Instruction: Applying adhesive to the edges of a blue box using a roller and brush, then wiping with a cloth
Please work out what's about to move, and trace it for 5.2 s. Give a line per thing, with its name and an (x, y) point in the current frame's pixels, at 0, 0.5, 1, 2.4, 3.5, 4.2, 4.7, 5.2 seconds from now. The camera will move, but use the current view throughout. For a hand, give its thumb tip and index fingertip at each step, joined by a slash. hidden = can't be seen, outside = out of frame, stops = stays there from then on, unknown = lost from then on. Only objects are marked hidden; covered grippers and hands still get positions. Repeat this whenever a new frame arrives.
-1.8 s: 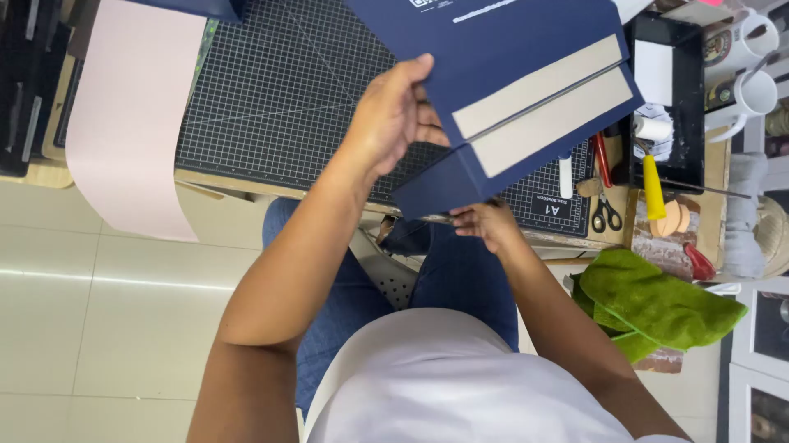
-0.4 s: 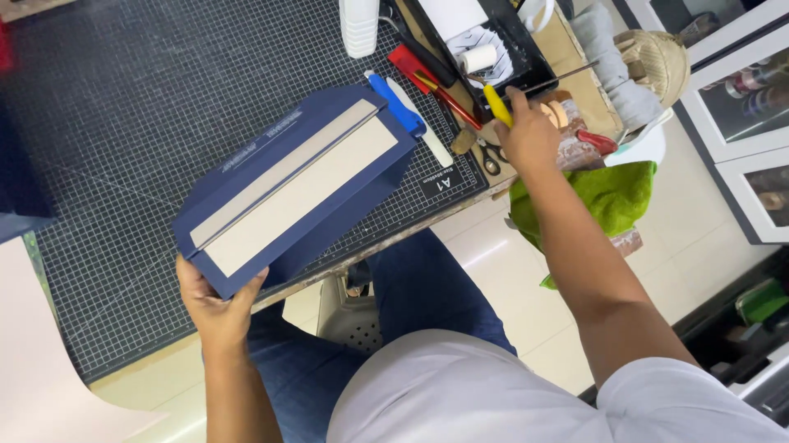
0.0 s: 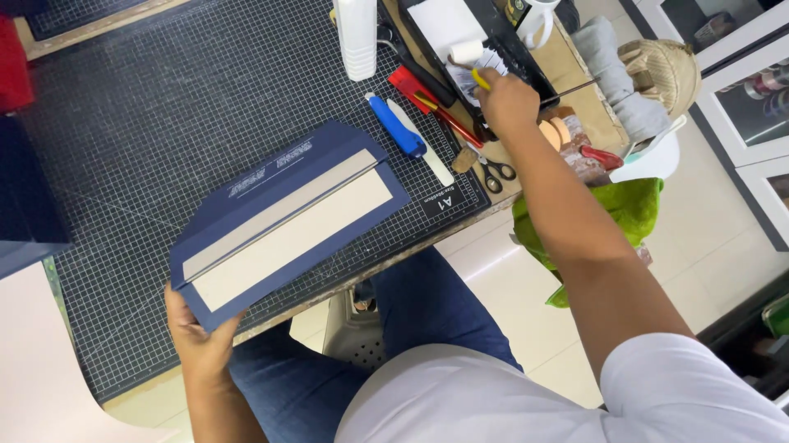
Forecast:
small roller with yellow handle: (476, 74) (519, 94) (493, 71) (174, 346) (467, 53) (484, 87) (481, 82) (473, 72)
left hand: (243, 304)/(191, 264) (241, 294)/(187, 268) (239, 293)/(182, 266) (229, 291)/(194, 271) (238, 290)/(198, 271) (246, 290)/(194, 276) (234, 287)/(188, 265) (239, 290)/(192, 270)
right hand: (477, 89)/(481, 72) (524, 111)/(527, 97) (506, 83)/(505, 64) (367, 224)/(332, 217) (489, 54)/(487, 38) (506, 89)/(501, 81) (497, 83)/(504, 78) (489, 74)/(492, 62)

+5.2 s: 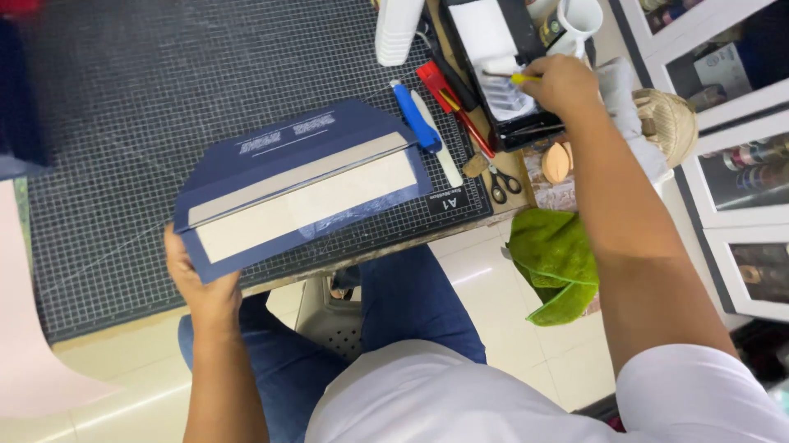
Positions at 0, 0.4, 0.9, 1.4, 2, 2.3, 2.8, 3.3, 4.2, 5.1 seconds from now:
navy blue box: (302, 187) (303, 184) (285, 192) (275, 199) (257, 211) (246, 216) (248, 218) (260, 212) (271, 208) (301, 191)
small roller with yellow handle: (514, 78) (516, 84) (311, 224) (335, 217) (224, 269) (221, 266) (226, 266) (262, 253) (332, 235) (404, 197)
left hand: (243, 246)/(197, 216) (243, 247)/(200, 216) (241, 250)/(205, 222) (236, 249)/(203, 224) (262, 256)/(205, 224) (255, 260)/(196, 222) (259, 263)/(200, 230) (239, 257)/(202, 223) (235, 254)/(199, 222) (243, 254)/(204, 219)
right hand: (520, 86)/(525, 75) (561, 110)/(541, 65) (358, 217)/(317, 211) (385, 223)/(342, 206) (271, 263)/(227, 257) (282, 270)/(238, 264) (280, 261)/(237, 259) (307, 245)/(265, 233) (386, 240)/(323, 217) (460, 190)/(408, 190)

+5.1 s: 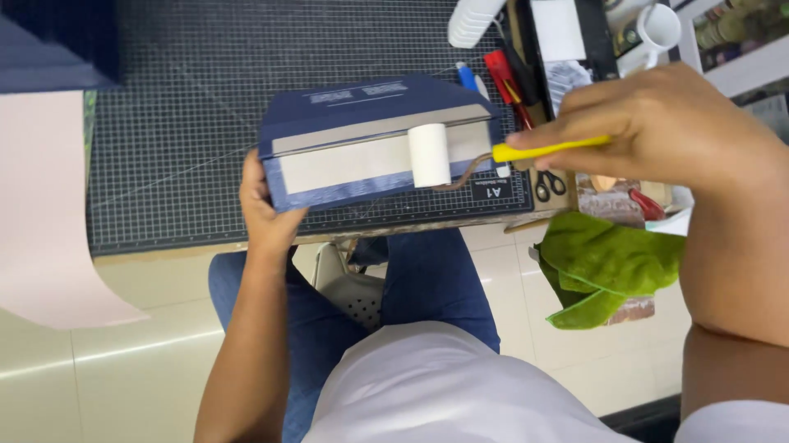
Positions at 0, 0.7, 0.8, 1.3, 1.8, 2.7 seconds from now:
small roller with yellow handle: (496, 153) (590, 137) (615, 127) (533, 156) (538, 168) (565, 174)
right hand: (553, 155)/(506, 144) (644, 154)/(613, 109) (663, 157)/(653, 109) (563, 182)/(563, 154) (568, 196)/(568, 170) (603, 201)/(606, 174)

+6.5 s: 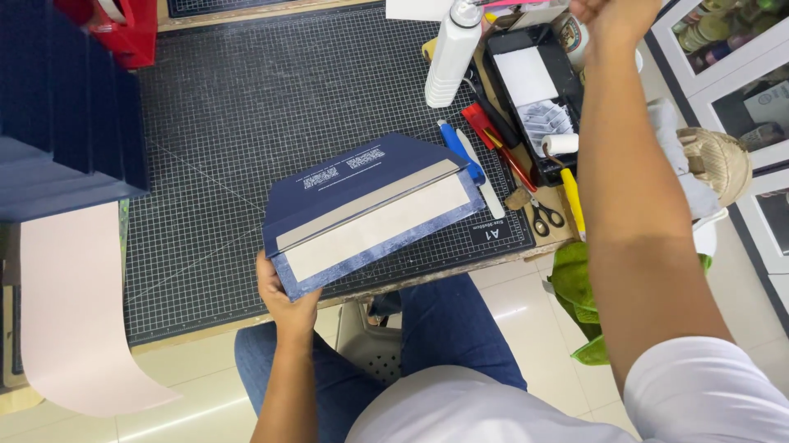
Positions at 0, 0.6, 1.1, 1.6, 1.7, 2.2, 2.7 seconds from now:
navy blue box: (372, 210) (374, 213) (370, 207) (357, 215) (356, 216) (367, 211) (369, 209)
long thin brown glue brush: hidden (522, 20) (419, 185) (360, 318) (371, 329) (426, 313) (560, 230)

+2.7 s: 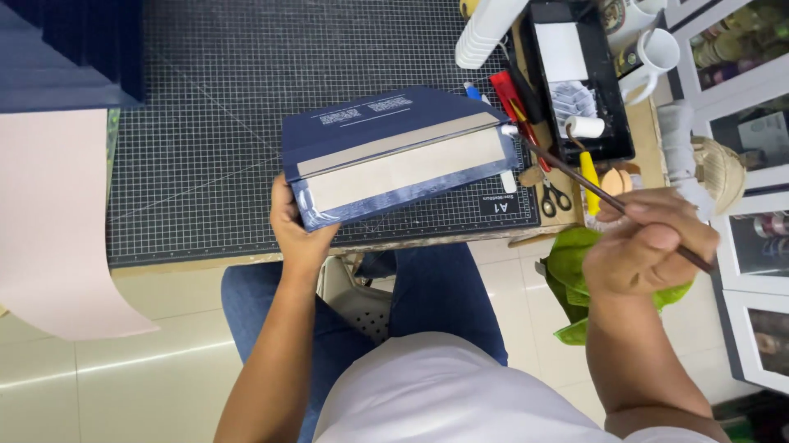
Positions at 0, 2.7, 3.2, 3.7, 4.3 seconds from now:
long thin brown glue brush: (607, 197) hidden hidden hidden outside

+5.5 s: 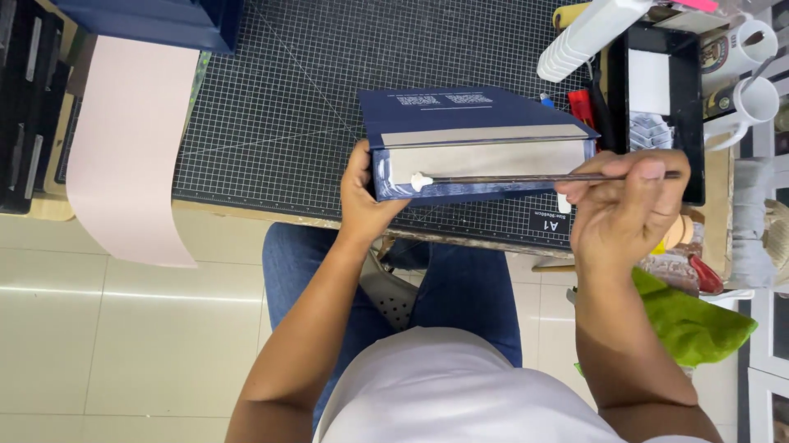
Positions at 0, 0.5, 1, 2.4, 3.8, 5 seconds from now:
long thin brown glue brush: (547, 178) (585, 184) (549, 182) (612, 185) (702, 188) (765, 198)
right hand: (658, 166)/(627, 171) (682, 172)/(653, 180) (627, 167)/(602, 172) (692, 168)/(664, 176) outside/(764, 182) outside

